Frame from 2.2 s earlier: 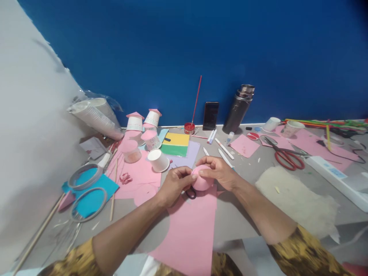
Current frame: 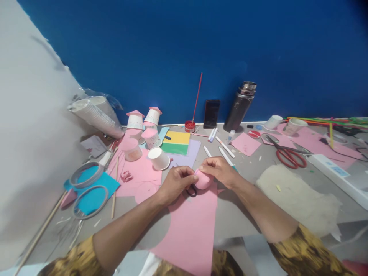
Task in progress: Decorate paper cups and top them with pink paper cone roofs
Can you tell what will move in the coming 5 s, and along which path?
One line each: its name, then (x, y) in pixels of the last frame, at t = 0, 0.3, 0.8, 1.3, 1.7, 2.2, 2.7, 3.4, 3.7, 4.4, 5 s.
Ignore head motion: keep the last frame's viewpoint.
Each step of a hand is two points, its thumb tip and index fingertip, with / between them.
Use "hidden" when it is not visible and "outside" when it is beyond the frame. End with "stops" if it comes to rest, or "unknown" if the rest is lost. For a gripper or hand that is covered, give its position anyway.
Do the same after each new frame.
pink paper circle: (202, 179) (203, 179) (204, 178) (200, 172) (197, 169) (197, 167) (189, 159) (191, 165) (184, 163) (192, 161) (195, 168)
white glue stick: (231, 136) (231, 136) (231, 136) (231, 136) (231, 136) (232, 135) (200, 175) (188, 190) (181, 180) (181, 190) (207, 166)
clear glue stick cap: hidden hidden hidden hidden hidden hidden (213, 174) (195, 190) (223, 172) hidden hidden
left hand: (200, 177)/(193, 180) (201, 175)/(193, 179) (200, 172)/(192, 181) (194, 166)/(187, 175) (192, 164)/(185, 173) (190, 164)/(185, 172) (185, 159)/(182, 165) (187, 167)/(185, 172) (184, 161)/(179, 168) (186, 162)/(183, 169) (190, 167)/(190, 174)
right hand: (198, 167)/(204, 174) (199, 169)/(204, 175) (202, 158)/(207, 172) (205, 151)/(203, 164) (223, 140)/(223, 148) (228, 137)/(233, 135) (200, 174)/(203, 168) (190, 190)/(189, 185) (220, 178)/(222, 171) (179, 185)/(180, 184) (207, 168)/(203, 163)

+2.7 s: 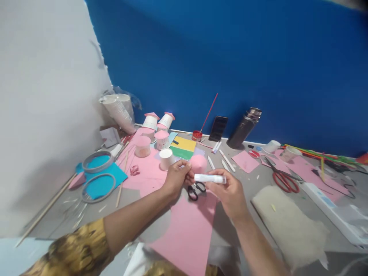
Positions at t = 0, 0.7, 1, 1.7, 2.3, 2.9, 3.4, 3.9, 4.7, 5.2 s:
pink paper circle: (198, 164) (199, 170) (192, 167) (202, 166) (203, 173) (204, 177) (202, 183) (204, 182) (206, 189) (208, 185)
white glue stick: (209, 179) (195, 190) (189, 182) (192, 188) (218, 171) (215, 174) (216, 178) (214, 178) (214, 179) (235, 161)
clear glue stick cap: (221, 179) (202, 191) (229, 180) hidden hidden hidden hidden hidden hidden (227, 179)
left hand: (195, 163)/(190, 169) (195, 170)/(193, 175) (193, 165)/(187, 171) (197, 165)/(192, 172) (199, 171)/(198, 177) (204, 177)/(202, 183) (204, 179)/(205, 183) (206, 179)/(206, 182) (206, 183)/(205, 186) (204, 179)/(199, 182)
right hand: (208, 178)/(210, 174) (197, 192)/(195, 188) (225, 186)/(227, 180) (189, 185)/(189, 184) (216, 173)/(212, 169) (213, 175)/(208, 172) (216, 179)/(209, 176) (220, 176)/(211, 178) (222, 182)/(213, 187) (236, 167)/(232, 161)

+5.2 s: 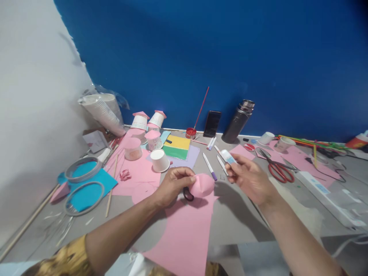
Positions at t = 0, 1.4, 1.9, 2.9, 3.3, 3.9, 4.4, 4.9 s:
pink paper circle: (202, 185) (197, 184) (193, 170) (203, 178) (203, 175) (202, 186) (201, 186) (201, 173)
white glue stick: (228, 158) (209, 170) (211, 169) (215, 164) (215, 165) (212, 167) (212, 169) (216, 164)
left hand: (198, 178)/(193, 182) (198, 175)/(196, 183) (190, 167)/(185, 172) (199, 179)/(191, 181) (197, 175)/(190, 178) (198, 176)/(192, 180) (198, 175)/(192, 181) (195, 170)/(188, 165)
right hand: (230, 163)/(226, 158) (198, 176)/(202, 180) (201, 168)/(206, 173) (203, 165)/(207, 172) (203, 168)/(206, 173) (201, 171)/(204, 176) (200, 172)/(203, 177) (203, 165)/(210, 171)

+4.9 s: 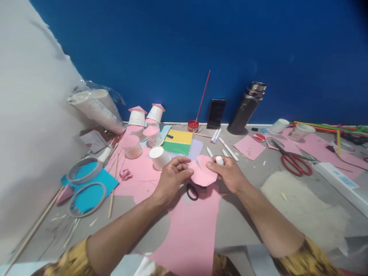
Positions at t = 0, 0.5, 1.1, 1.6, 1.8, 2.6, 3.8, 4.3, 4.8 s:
pink paper circle: (203, 171) (200, 177) (201, 179) (199, 183) (201, 183) (199, 174) (195, 169) (199, 170) (193, 161)
white glue stick: (220, 161) (215, 168) (212, 171) (212, 171) (212, 170) (215, 166) (218, 164) (217, 165) (210, 173)
left hand: (196, 169)/(189, 163) (196, 172)/(195, 171) (199, 175)/(197, 175) (202, 177)/(198, 177) (202, 178)/(197, 177) (199, 175)/(193, 177) (198, 173)/(199, 172) (201, 179)/(195, 165) (204, 173)/(203, 168)
right hand: (204, 163)/(214, 169) (203, 174)/(212, 177) (203, 179)/(212, 180) (200, 178)/(201, 177) (200, 178)/(204, 178) (200, 169)/(206, 173) (206, 165)/(207, 169) (202, 169)/(208, 171) (201, 165)/(204, 168)

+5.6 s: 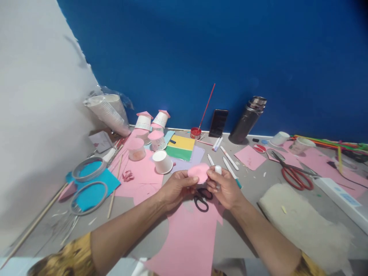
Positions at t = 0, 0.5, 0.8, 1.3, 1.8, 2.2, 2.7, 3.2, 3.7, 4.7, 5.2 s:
pink paper circle: (199, 172) (199, 168) (197, 167) (193, 164) (193, 164) (193, 163) (193, 164) (195, 167) stops
white glue stick: (218, 174) (219, 173) (214, 178) (212, 174) (215, 175) (214, 174) (213, 175) (209, 178) (211, 175) (219, 165) (214, 173)
left hand: (201, 179)/(200, 182) (200, 176)/(198, 177) (197, 174)/(194, 175) (195, 171)/(195, 167) (196, 171)/(196, 166) (195, 172)/(197, 167) (196, 173)/(197, 169) (196, 176)/(195, 175) (199, 177)/(198, 178) (194, 170)/(196, 168) (197, 173)/(197, 172)
right hand: (207, 171)/(210, 174) (205, 170)/(210, 176) (209, 167)/(207, 178) (206, 173)/(205, 170) (206, 174)/(208, 172) (209, 172)/(208, 171) (207, 174)/(206, 172) (204, 176)/(202, 174) (207, 173)/(205, 172) (216, 164)/(212, 161) (197, 175)/(204, 180)

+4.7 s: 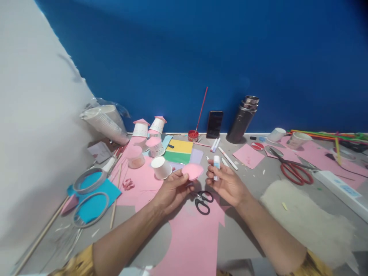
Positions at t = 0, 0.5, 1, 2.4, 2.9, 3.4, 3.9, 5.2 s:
pink paper circle: (192, 171) (194, 172) (195, 172) (193, 174) (194, 175) (194, 178) (195, 180) (195, 175)
white glue stick: (216, 167) (212, 176) (213, 175) (211, 181) (211, 181) (214, 186) (214, 190) (213, 182)
left hand: (192, 174)/(193, 171) (195, 177)/(195, 176) (195, 178)/(196, 176) (197, 182)/(196, 181) (196, 181)/(196, 182) (197, 188)/(199, 182) (196, 190)/(199, 185) (199, 185)/(198, 185)
right hand: (212, 167)/(210, 164) (195, 179)/(203, 183) (198, 178)/(207, 186) (196, 185)/(203, 190) (196, 182)/(201, 189) (199, 188)/(209, 196) (200, 190)/(206, 199) (198, 185)/(208, 192)

